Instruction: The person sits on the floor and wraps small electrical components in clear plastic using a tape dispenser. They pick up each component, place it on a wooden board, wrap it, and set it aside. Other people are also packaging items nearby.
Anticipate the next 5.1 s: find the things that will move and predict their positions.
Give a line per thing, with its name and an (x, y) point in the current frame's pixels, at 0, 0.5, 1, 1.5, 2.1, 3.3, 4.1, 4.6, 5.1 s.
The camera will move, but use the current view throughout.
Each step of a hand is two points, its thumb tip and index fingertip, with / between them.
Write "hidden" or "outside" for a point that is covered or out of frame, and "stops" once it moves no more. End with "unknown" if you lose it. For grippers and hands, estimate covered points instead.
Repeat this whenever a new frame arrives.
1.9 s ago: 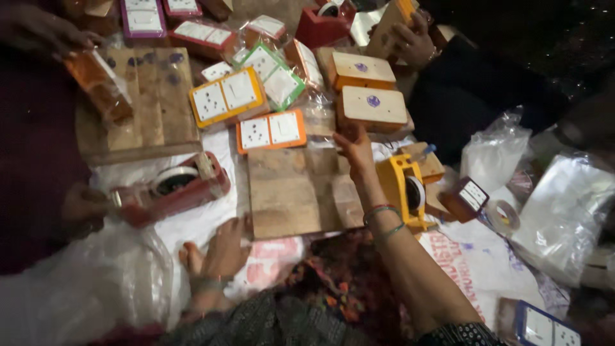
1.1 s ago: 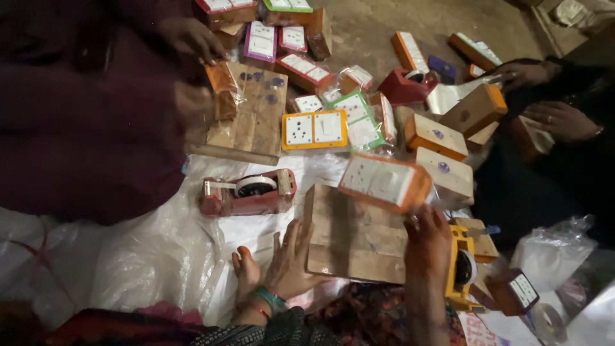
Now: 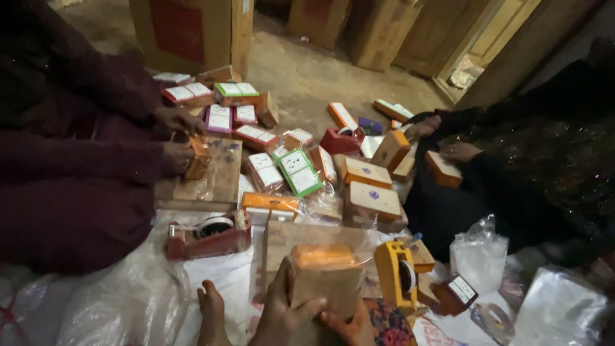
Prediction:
orange switch box in clear plastic: (325, 281) (332, 279) (316, 278) (309, 280) (329, 290) (314, 278) (321, 267) (316, 268) (311, 280)
left hand: (320, 302)/(305, 256) (331, 300)/(314, 256) (304, 292)/(308, 260) (275, 271)/(279, 256) (315, 311)/(321, 262) (303, 276)/(305, 270) (306, 256)/(311, 243) (306, 260)/(309, 245) (304, 271)/(304, 268)
right hand: (326, 318)/(333, 287) (333, 307)/(343, 285) (360, 277)/(369, 263) (354, 265)/(366, 243) (340, 274)/(353, 236) (361, 268)/(362, 261) (366, 249)/(366, 244) (330, 262)/(328, 246) (318, 272)/(317, 267)

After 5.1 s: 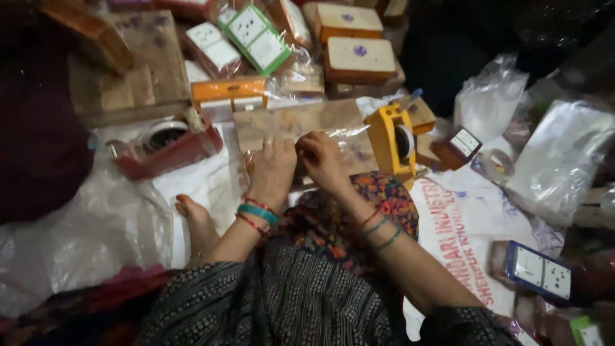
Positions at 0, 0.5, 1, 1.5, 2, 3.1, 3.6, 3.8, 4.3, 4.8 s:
orange switch box in clear plastic: (296, 163) (293, 162) (288, 159) (285, 160) (286, 160) (295, 161) (295, 155) (296, 152) (306, 151) (291, 151)
left hand: (287, 156)/(286, 153) (283, 174)/(284, 154) (282, 169)/(283, 158) (278, 167)/(277, 159) (279, 169)/(277, 159) (293, 163)/(290, 141) (297, 160)/(286, 135) (303, 162)/(285, 135) (295, 161)/(291, 150) (254, 149)/(255, 151)
right hand: (303, 154)/(301, 148) (315, 157)/(315, 148) (394, 141)/(394, 139) (402, 157)/(400, 159) (422, 189)/(420, 189) (303, 144)/(313, 142) (314, 159)/(327, 155) (310, 162)/(324, 160) (311, 152)/(300, 124) (300, 160)/(299, 124)

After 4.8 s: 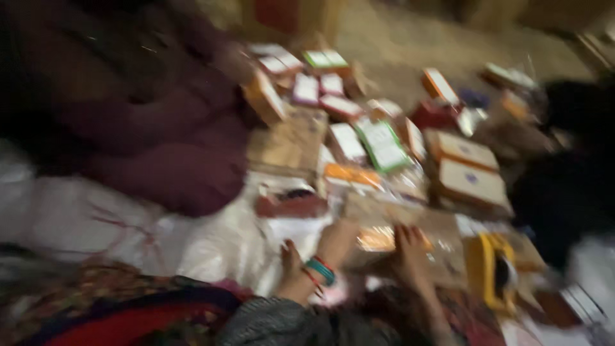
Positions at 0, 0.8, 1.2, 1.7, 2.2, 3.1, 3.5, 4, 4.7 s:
orange switch box in clear plastic: (382, 245) (379, 245) (379, 247) (374, 243) (382, 251) (370, 250) (374, 249) (382, 251) (380, 247)
left hand: (352, 231)/(351, 233) (357, 237)/(363, 233) (360, 241)/(365, 236) (352, 252)/(358, 237) (358, 254)/(361, 245) (345, 253)/(349, 245) (348, 253)/(352, 246) (362, 255)/(364, 246) (367, 257)/(370, 238)
right hand: (387, 256)/(397, 224) (382, 261)/(394, 228) (384, 261)/(394, 226) (384, 249)/(389, 222) (459, 263)/(475, 251) (525, 341)/(522, 342) (480, 343)/outside (405, 246)/(401, 244) (378, 247)/(389, 243)

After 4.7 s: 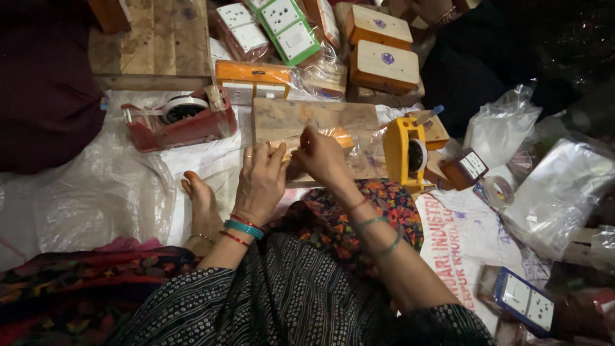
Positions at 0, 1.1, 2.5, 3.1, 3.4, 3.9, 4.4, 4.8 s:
left hand: (285, 165)/(284, 143) (310, 156)/(304, 128) (328, 147)/(337, 107) (332, 143)/(335, 102) (329, 145)/(329, 98) (347, 150)/(352, 112) (337, 149)/(336, 133) (338, 154)/(334, 128)
right hand: (296, 151)/(307, 145) (295, 195)/(300, 187) (434, 175)/(432, 172) (412, 202)/(410, 204) (392, 149)/(392, 149) (342, 127)/(350, 123) (349, 143)/(360, 138) (335, 165)/(349, 159)

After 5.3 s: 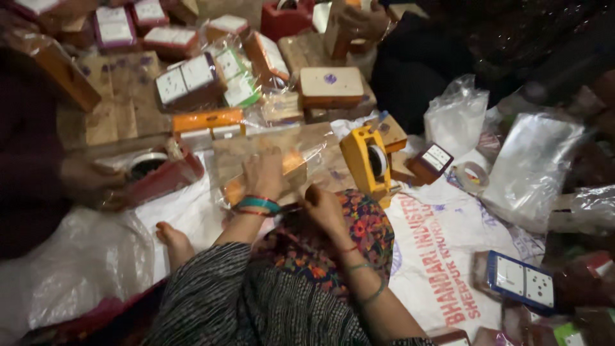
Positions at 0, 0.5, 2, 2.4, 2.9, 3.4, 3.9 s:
orange switch box in clear plastic: (267, 180) (287, 169) (315, 151) (311, 162) (305, 178) (283, 171) (288, 163)
left hand: (285, 175)/(276, 147) (288, 179)/(264, 132) (302, 143)/(299, 145) (304, 131)/(301, 121) (307, 170)/(307, 143) (254, 145)/(282, 128) (283, 135)/(287, 134)
right hand: (299, 198)/(309, 199) (307, 197)/(312, 197) (325, 140)/(320, 133) (326, 139)/(316, 126) (306, 183)/(316, 151) (287, 193)/(286, 159) (292, 189)/(280, 161)

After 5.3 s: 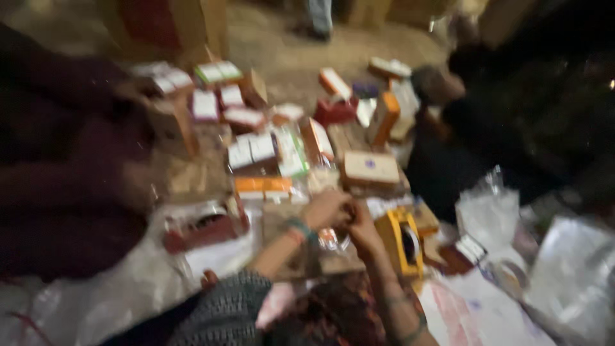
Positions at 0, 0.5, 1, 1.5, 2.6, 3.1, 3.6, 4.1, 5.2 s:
orange switch box in clear plastic: (332, 240) (329, 222) (328, 215) (326, 219) (319, 235) (325, 233) (328, 229) (324, 235) (326, 235)
left hand: (352, 218)/(353, 203) (335, 229)/(333, 210) (330, 212)/(325, 209) (329, 210)/(323, 207) (320, 224)/(310, 202) (322, 220)/(320, 214) (327, 245)/(321, 219) (323, 240)/(323, 233) (326, 242)/(325, 233)
right hand: (337, 223)/(341, 196) (337, 209)/(338, 197) (332, 204)/(332, 194) (332, 218)/(338, 200) (327, 223)/(329, 212) (330, 219)/(326, 216) (338, 240)/(339, 222) (305, 291)/(305, 280) (300, 297)/(298, 290)

